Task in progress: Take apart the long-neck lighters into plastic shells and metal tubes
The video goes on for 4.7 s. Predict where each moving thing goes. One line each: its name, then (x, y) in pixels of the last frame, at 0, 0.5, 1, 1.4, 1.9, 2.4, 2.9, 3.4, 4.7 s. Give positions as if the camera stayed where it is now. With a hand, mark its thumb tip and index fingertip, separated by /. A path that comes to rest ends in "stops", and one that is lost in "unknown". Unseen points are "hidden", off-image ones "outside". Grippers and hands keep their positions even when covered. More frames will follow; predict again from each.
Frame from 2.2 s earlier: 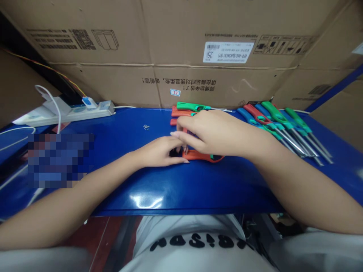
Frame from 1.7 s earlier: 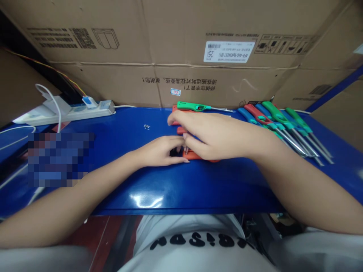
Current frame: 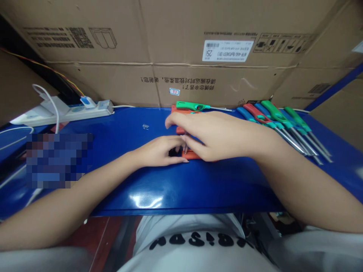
orange long-neck lighter: (195, 156) (188, 156) (211, 157) (214, 155) (210, 155) (212, 145) (269, 108) (272, 112) (265, 115)
red long-neck lighter: (181, 131) (181, 131) (181, 131) (181, 131) (181, 131) (181, 131) (181, 131) (181, 131) (205, 140)
small purple-handled screwdriver: (185, 141) (184, 141) (187, 133) (210, 126) hidden hidden hidden hidden hidden
left hand: (188, 162)/(187, 153) (187, 161)/(184, 154) (187, 162)/(186, 155) (186, 155)/(186, 155) (186, 151)/(180, 155) (145, 117)/(144, 122) (145, 120)/(144, 124) (147, 117)/(145, 119) (181, 144)/(190, 134)
right hand: (186, 139)/(174, 134) (185, 144)/(173, 141) (186, 134)/(176, 127) (207, 130)/(208, 135) (213, 155)/(210, 153) (217, 145)/(218, 146) (267, 110)/(271, 111) (270, 113)/(276, 113) (215, 121)/(213, 115)

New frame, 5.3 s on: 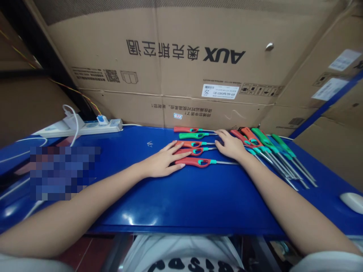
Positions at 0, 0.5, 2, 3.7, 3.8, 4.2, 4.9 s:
red long-neck lighter: (204, 162) (205, 165) (204, 171) (206, 177) (206, 179) (204, 181) (209, 179)
red long-neck lighter: (198, 151) (196, 155) (178, 159) stops
orange long-neck lighter: (198, 144) (197, 147) (183, 152) stops
green long-neck lighter: (201, 136) (200, 141) (189, 145) stops
small purple-handled screwdriver: hidden hidden (192, 150) hidden hidden hidden (191, 168)
left hand: (183, 166)/(193, 152) (184, 170)/(195, 156) (185, 177)/(185, 169) (194, 183)/(193, 174) stops
right hand: (216, 141)/(214, 133) (219, 146)/(215, 142) (183, 145)/(184, 143) (176, 147)/(185, 153) (179, 152)/(182, 155) (182, 162)/(188, 165) (187, 157)/(184, 154)

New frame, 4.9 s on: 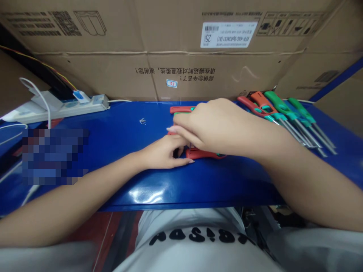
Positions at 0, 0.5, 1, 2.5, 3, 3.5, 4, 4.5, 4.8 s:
red long-neck lighter: (211, 155) (192, 156) (209, 155) (194, 156) (197, 155) (194, 156) (190, 157) (198, 155) (196, 155)
left hand: (193, 162)/(195, 152) (192, 162)/(188, 156) stops
right hand: (182, 132)/(180, 129) (186, 140)/(174, 131) (186, 136)/(185, 134) (187, 138)/(182, 138) (187, 139)/(183, 139) (190, 140)/(181, 138) (188, 139)/(184, 137) (187, 139)/(183, 134) (191, 139)/(188, 137)

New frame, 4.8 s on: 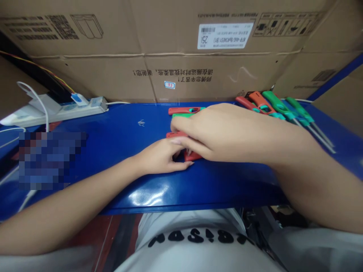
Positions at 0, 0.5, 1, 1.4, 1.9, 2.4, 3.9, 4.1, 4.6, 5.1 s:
red long-neck lighter: (195, 156) (217, 150) stops
red long-neck lighter: (176, 135) (176, 135) (176, 135) (176, 135) (205, 140) (204, 141) (189, 145) (183, 145) (190, 144) (188, 145)
small purple-handled screwdriver: hidden hidden hidden (211, 125) (182, 123) (182, 127) (181, 133) (181, 132) (181, 129) (182, 125)
left hand: (190, 162)/(188, 157) (190, 156)/(187, 157) (162, 119)/(155, 128) (142, 117)/(137, 124) (174, 144)/(181, 134) (182, 150)/(187, 141) (183, 150)/(184, 146) stops
right hand: (189, 141)/(186, 138) (207, 107)/(210, 113) (201, 121)/(205, 124) (208, 121)/(214, 126) (178, 110)/(182, 116) (178, 116)/(180, 119) (174, 123)/(170, 119) (175, 124)/(169, 120) (173, 121)/(176, 121) (176, 129)/(165, 119)

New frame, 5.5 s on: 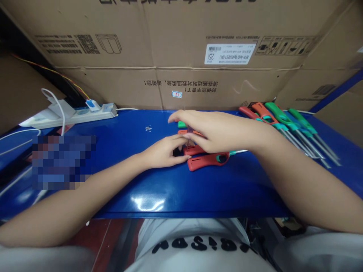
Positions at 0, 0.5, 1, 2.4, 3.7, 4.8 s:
small purple-handled screwdriver: (189, 133) (190, 133) (188, 140) stops
right hand: (185, 136)/(172, 125) (182, 133)/(177, 125) (185, 131)/(181, 128) (185, 133)/(175, 127) (185, 136)/(174, 131) (186, 137)/(171, 129)

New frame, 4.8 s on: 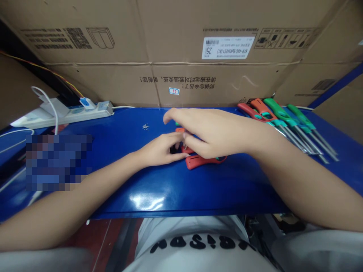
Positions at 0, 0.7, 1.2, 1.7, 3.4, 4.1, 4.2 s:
red long-neck lighter: (219, 159) (219, 159) (219, 159) (220, 158) (273, 104) (271, 109) (271, 109)
red long-neck lighter: (188, 150) (211, 146) (213, 146) (212, 147) (268, 101) stops
orange long-neck lighter: (180, 130) (180, 130) (180, 130) (180, 130) (205, 144) (207, 150) (206, 151)
small purple-handled screwdriver: (184, 138) (199, 112) (233, 113) hidden hidden (180, 124) (182, 124)
left hand: (188, 155)/(187, 148) (186, 155)/(185, 150) (187, 148)/(184, 150) (148, 118)/(143, 125) (181, 153)/(192, 144) (187, 160)/(189, 146) (188, 160)/(189, 147)
right hand: (183, 135)/(167, 127) (187, 116)/(184, 106) (221, 114)/(231, 125) (224, 155)/(219, 152) (262, 107)/(269, 108) (170, 121)/(171, 125) (174, 121)/(175, 125)

